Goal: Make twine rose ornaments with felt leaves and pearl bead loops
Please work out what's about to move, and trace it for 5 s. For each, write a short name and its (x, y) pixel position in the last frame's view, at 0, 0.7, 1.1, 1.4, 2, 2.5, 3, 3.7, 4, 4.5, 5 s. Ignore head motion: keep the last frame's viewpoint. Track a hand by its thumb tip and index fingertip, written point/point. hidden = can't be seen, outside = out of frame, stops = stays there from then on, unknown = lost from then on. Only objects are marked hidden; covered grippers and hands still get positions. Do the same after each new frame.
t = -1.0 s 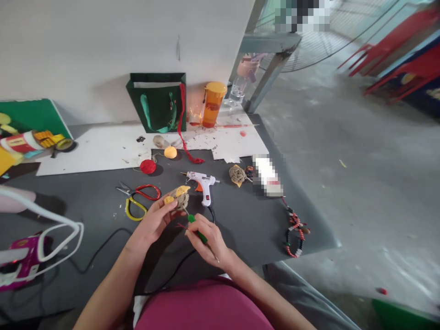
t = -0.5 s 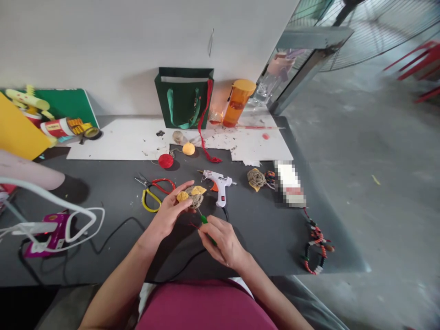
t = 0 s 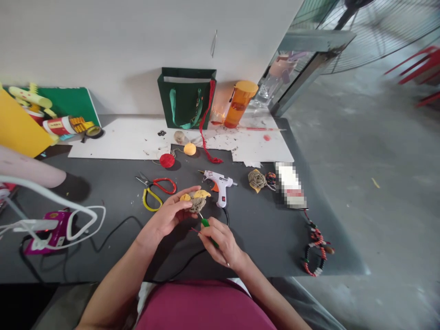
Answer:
green-handled awl: (206, 225) (205, 220) (209, 225) (209, 225) (206, 224) (206, 223) (204, 216) (198, 212) (195, 214) (196, 222) (198, 230)
left hand: (195, 204)/(199, 187) (198, 200)/(196, 184) (196, 198)/(195, 185) (198, 200)/(197, 185) (198, 205)/(201, 192) (202, 208)/(207, 194) (200, 204)/(199, 193) (197, 200)/(195, 193) (192, 196)/(188, 190) (199, 201)/(197, 197) (201, 207)/(199, 191)
right hand: (203, 234)/(202, 241) (204, 231)/(201, 240) (206, 232)/(206, 241) (205, 232)/(204, 241) (204, 234)/(204, 243) (203, 232)/(202, 240) (200, 229)/(197, 232) (196, 226)/(193, 230) (195, 241)/(193, 240) (199, 266)/(198, 267) (208, 219)/(206, 222)

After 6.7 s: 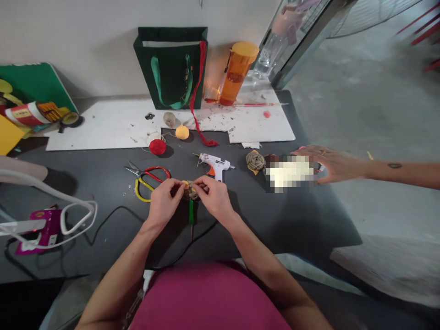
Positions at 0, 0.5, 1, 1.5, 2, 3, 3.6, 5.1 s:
twine rose with yellow felt leaves: (191, 191) (189, 192) (193, 192) (189, 197) (185, 203) (183, 194) (183, 192) (173, 185)
green-handled awl: (192, 213) (192, 212) (191, 214) (188, 220) (184, 233) (182, 225) (186, 224) (189, 214)
left hand: (184, 185)/(184, 188) (186, 186)/(192, 183) (184, 186)/(185, 187) (183, 197)/(184, 198) (179, 213)/(181, 214) (178, 203)/(179, 204) (179, 201)/(177, 204) (172, 198)/(169, 201)
right hand: (193, 185)/(192, 188) (191, 187)/(188, 188) (193, 183)/(191, 185) (195, 195)/(194, 198) (193, 224)/(183, 215) (186, 214)/(177, 213) (190, 221)/(178, 219) (196, 220)/(180, 214)

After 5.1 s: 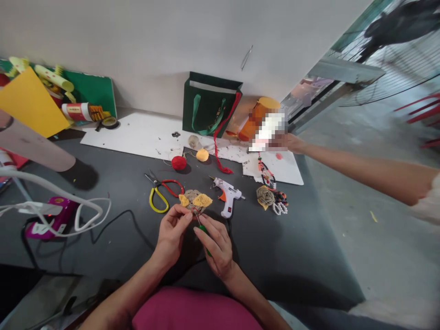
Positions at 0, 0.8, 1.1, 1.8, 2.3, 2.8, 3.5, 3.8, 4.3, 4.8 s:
twine rose with yellow felt leaves: (194, 201) (195, 200) (197, 201) (205, 198) (203, 201) (205, 203) (202, 203) (202, 202) (198, 201) (194, 209)
green-handled awl: (203, 233) (200, 227) (196, 226) (206, 226) (208, 228) (208, 227) (213, 225) stops
left hand: (193, 214)/(187, 215) (190, 208)/(186, 210) (193, 207)/(188, 208) (200, 207)/(196, 208) (198, 207)/(192, 209) (201, 209)/(194, 209) (198, 206)/(192, 209) (197, 206)/(192, 208) (193, 205)/(191, 207) (198, 206)/(196, 210)
right hand: (207, 241)/(197, 231) (202, 240)/(193, 228) (203, 240)/(189, 229) (206, 227)/(207, 225) (205, 228)/(205, 226) (206, 228)/(206, 226) (213, 228)/(207, 222) stops

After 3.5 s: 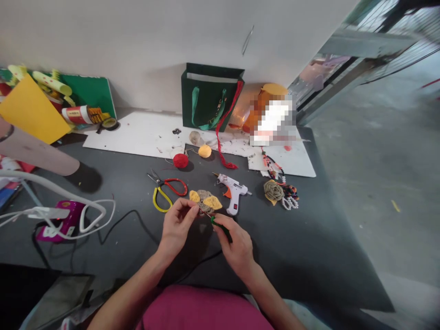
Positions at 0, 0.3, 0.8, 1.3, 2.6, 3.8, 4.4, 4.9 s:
twine rose with yellow felt leaves: (205, 202) (205, 201) (201, 200) (197, 208) (204, 208) (195, 208) (196, 207) (198, 212)
left hand: (200, 206)/(195, 208) (199, 205)/(194, 208) (195, 204)/(194, 207) (200, 206)/(199, 209) (202, 212)/(206, 214) (189, 218)/(191, 221) (191, 211)/(188, 216) (196, 212)/(188, 217)
right hand: (218, 227)/(211, 221) (218, 226)/(210, 220) (214, 226)/(207, 221) (216, 227)/(208, 222) (213, 227)/(206, 220) (209, 226)/(203, 220) (209, 228)/(203, 222) (209, 230)/(203, 226)

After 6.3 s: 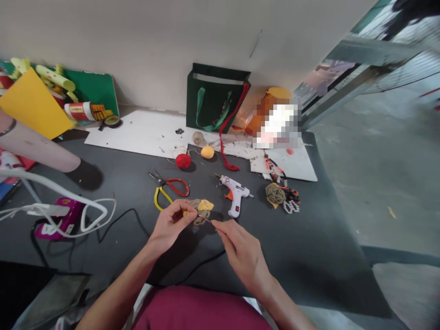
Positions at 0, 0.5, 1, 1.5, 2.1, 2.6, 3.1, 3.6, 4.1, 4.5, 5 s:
twine rose with yellow felt leaves: (200, 211) (202, 209) (200, 211) (199, 212) (193, 210) (195, 209) (195, 212) (192, 216) (197, 213) stops
green-handled awl: (219, 228) (222, 232) (220, 230) (221, 234) (218, 230) (209, 221) (209, 218) (205, 208) (219, 226) (212, 224) (212, 223)
left hand: (198, 213)/(194, 216) (197, 213)/(193, 214) (199, 216)/(193, 211) (199, 218)/(191, 212) (191, 216)/(187, 208) (192, 217)/(189, 209) (193, 218)/(194, 212) stops
right hand: (221, 232)/(209, 224) (221, 232)/(211, 226) (223, 236)/(211, 228) (226, 238)/(213, 231) (212, 234)/(208, 225) (199, 222)/(201, 225) (203, 217)/(204, 221) (201, 207)/(198, 210) (210, 222)/(209, 226) (205, 220)/(202, 223) (206, 219)/(204, 225)

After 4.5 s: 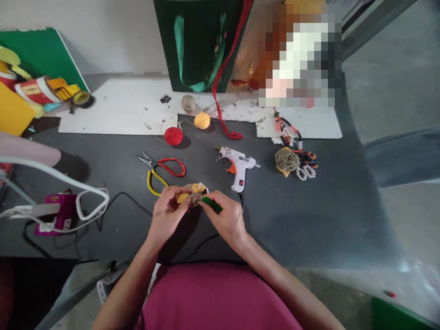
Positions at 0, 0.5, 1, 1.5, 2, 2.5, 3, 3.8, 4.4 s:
twine rose with yellow felt leaves: (194, 194) (193, 194) (193, 194) (194, 194) (193, 195) (193, 195) (193, 194) (207, 194) (198, 199)
green-handled awl: (211, 204) (211, 203) (210, 201) (217, 203) (217, 197) (217, 193) (230, 192) (226, 198) (226, 197)
left hand: (190, 198)/(189, 193) (191, 197)/(190, 192) (190, 197)/(189, 192) (188, 199)/(188, 191) (189, 204)/(190, 194) (189, 203)/(190, 194) (190, 203)/(190, 196) (203, 193)/(205, 191) (192, 186)/(193, 181)
right hand: (203, 201)/(200, 204) (205, 200)/(203, 205) (202, 199)/(202, 204) (206, 203)/(207, 201) (207, 197)/(208, 201) (203, 200)/(208, 194) (214, 195)/(220, 195) (209, 205)/(214, 203) (210, 204)/(216, 202)

